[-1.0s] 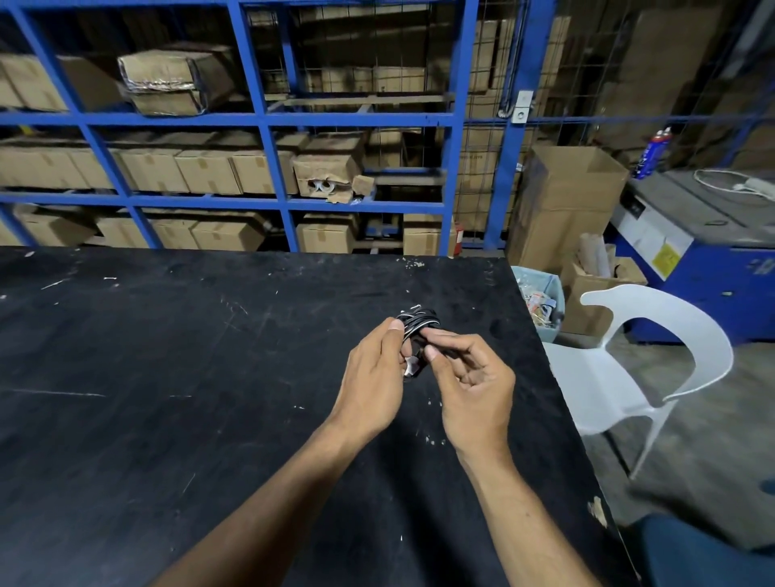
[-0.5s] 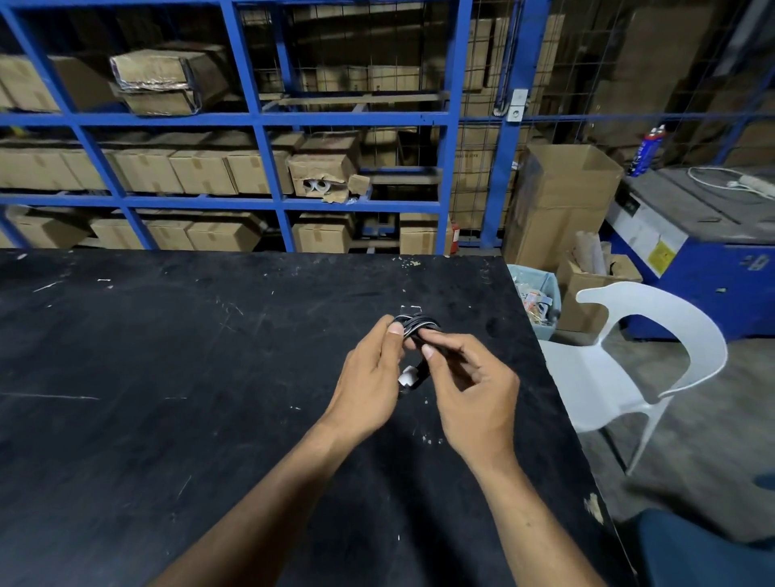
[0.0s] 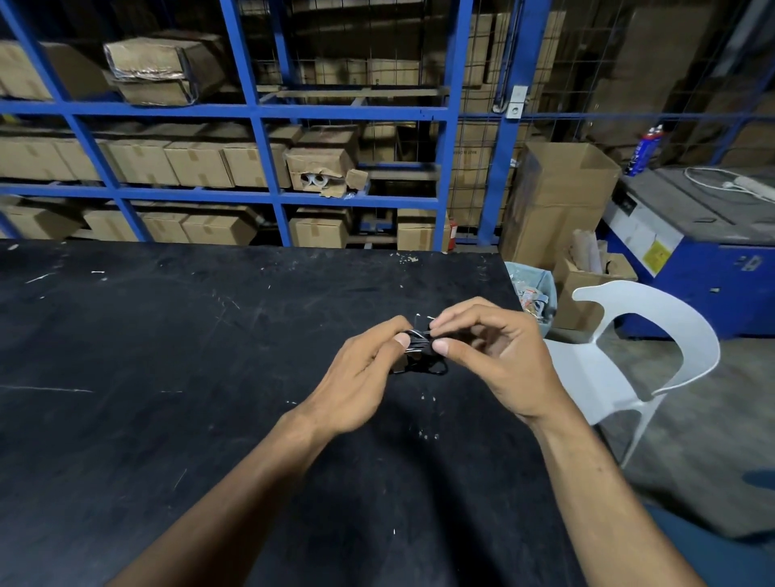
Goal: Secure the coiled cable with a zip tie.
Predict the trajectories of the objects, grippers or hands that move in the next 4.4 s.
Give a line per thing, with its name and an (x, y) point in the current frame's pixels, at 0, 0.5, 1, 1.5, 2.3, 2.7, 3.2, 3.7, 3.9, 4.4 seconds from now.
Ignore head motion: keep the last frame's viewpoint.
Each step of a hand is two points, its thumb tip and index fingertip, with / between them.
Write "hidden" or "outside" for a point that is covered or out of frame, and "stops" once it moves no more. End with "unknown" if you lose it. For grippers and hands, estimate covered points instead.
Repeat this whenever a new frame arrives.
coiled black cable: (419, 355) (407, 385) (413, 370) (415, 368) (417, 376) (416, 373) (416, 377) (423, 414) (420, 430) (417, 444)
left hand: (403, 332)/(404, 359) (409, 335)/(412, 360) (415, 343)/(418, 360) (412, 335)/(421, 353) (417, 339)/(416, 359) (426, 352)/(422, 359) (408, 355)/(412, 361) (406, 404)/(404, 404) (405, 429)/(401, 421) (400, 453)/(400, 435)
right hand: (435, 345)/(436, 335) (429, 352)/(432, 342) (436, 352)/(438, 341) (432, 347)/(435, 337) (434, 342)/(451, 324) (429, 344)/(444, 320) (427, 363)/(428, 355) (440, 402)/(441, 404) (437, 426)/(439, 422) (433, 440)/(436, 440)

